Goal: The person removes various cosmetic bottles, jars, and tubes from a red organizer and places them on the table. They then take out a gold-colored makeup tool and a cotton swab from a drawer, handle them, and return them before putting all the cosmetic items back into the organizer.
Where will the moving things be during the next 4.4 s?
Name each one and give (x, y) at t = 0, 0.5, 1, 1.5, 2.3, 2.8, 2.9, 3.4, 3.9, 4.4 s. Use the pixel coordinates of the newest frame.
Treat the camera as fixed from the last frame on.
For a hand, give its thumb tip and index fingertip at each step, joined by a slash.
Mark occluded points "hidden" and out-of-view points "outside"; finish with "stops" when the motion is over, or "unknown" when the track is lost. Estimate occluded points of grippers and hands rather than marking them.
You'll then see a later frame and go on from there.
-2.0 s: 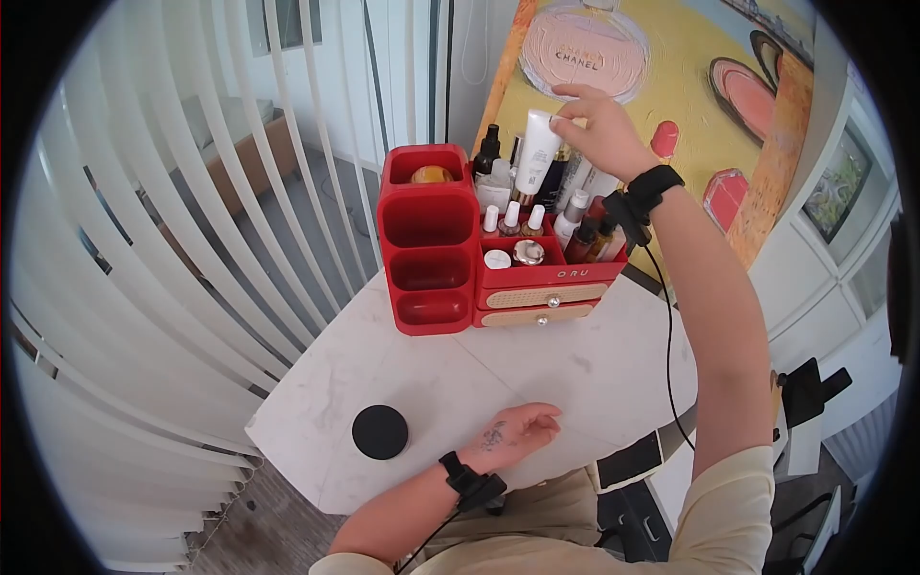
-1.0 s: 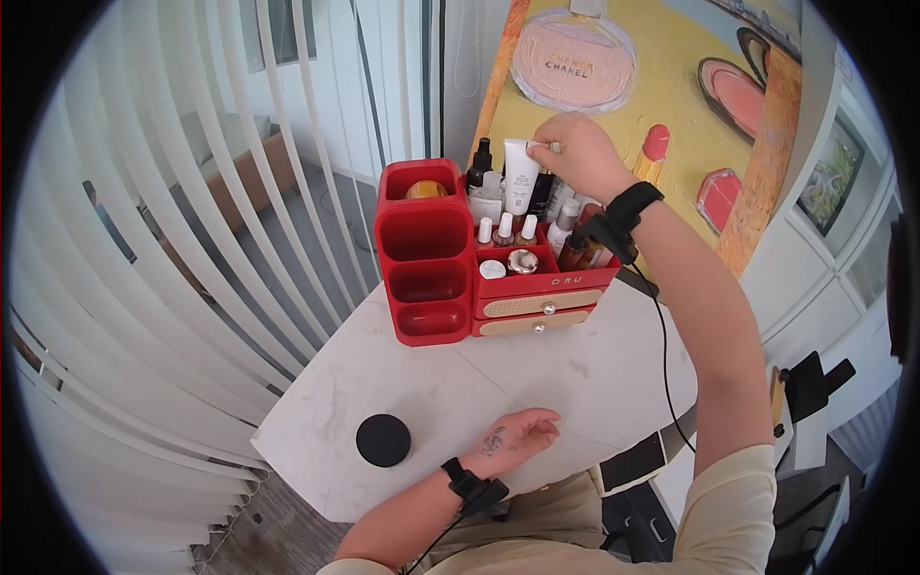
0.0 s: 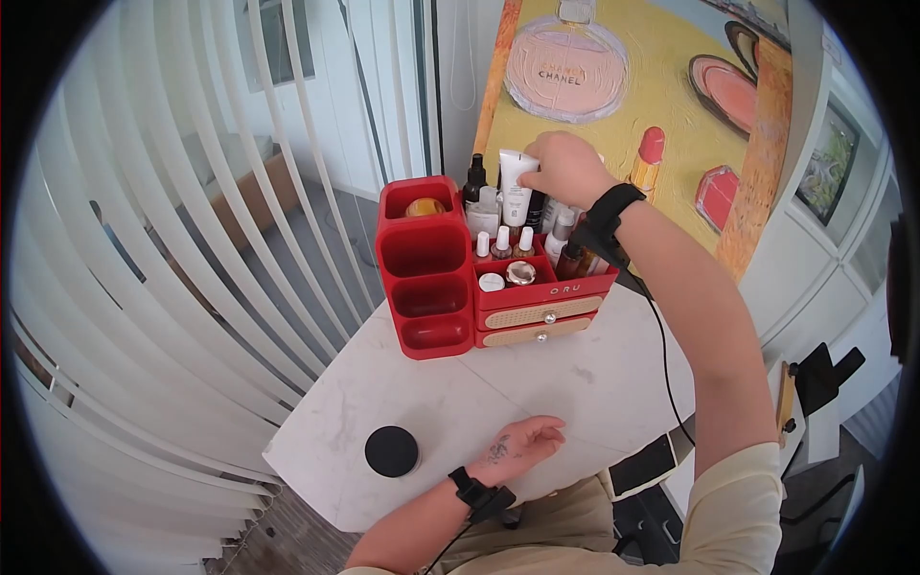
right hand: (529, 181)/(533, 165) (525, 185)/(527, 169) (533, 189)/(540, 180) (553, 145)/(560, 141) (566, 153)/(574, 153) (587, 136)/(599, 138) (620, 148)/(621, 150) (640, 281)/(624, 275) (634, 281)/(621, 278) (624, 285)/(616, 280)

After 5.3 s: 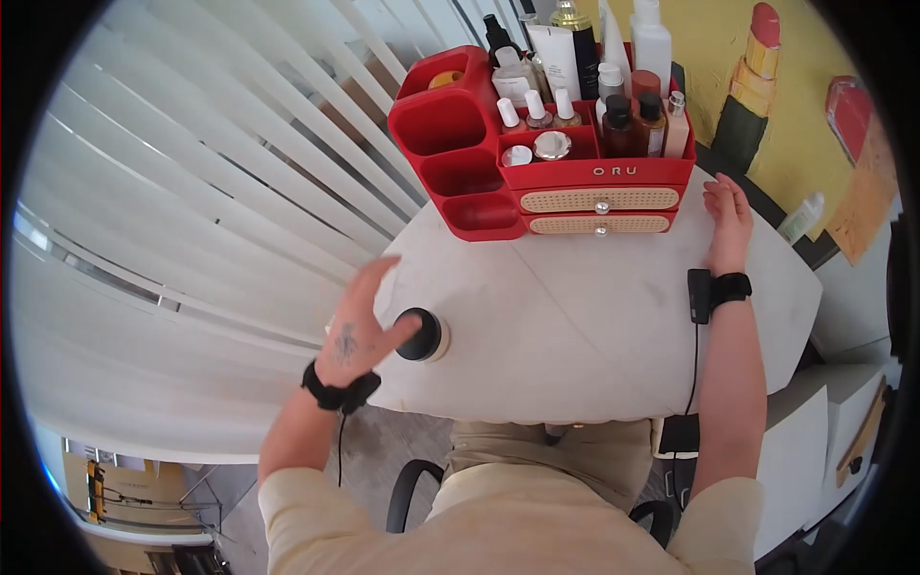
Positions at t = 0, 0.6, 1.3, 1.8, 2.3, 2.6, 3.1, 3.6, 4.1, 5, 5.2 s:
round jar with black lid: (420, 335) (444, 342) (447, 325) (656, 225) (637, 210) hidden hidden hidden hidden hidden hidden
red drawer with woven front: (599, 200) (599, 200) (605, 243) (662, 268) (609, 241) (600, 200) stops
left hand: (411, 318)/(397, 258) (444, 371)/(429, 320) (461, 358)/(440, 301) (663, 265)/(658, 191) (542, 261)/(544, 222) (463, 282)/(471, 266) (419, 231)/(420, 219) (435, 233)/(431, 208) stops
right hand: (722, 184)/(716, 176) (636, 214)/(625, 230) (609, 252)/(594, 277) (605, 282)/(595, 316) (604, 251)/(596, 276) (601, 198)/(593, 227) (723, 207)/(711, 200) (703, 198)/(682, 192) stops

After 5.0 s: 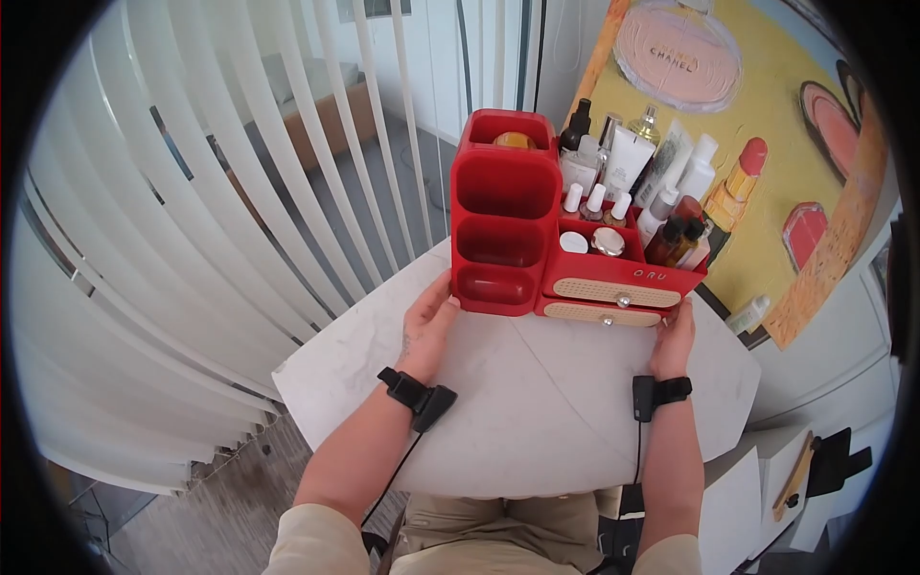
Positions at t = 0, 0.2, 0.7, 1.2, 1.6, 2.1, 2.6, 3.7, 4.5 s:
left hand: (454, 300)/(453, 271) (455, 301)/(454, 271) (454, 301)/(457, 271) (454, 302)/(455, 272) (450, 297)/(456, 273) (436, 290)/(434, 267) (441, 291)/(441, 270) (441, 289)/(453, 270) unknown

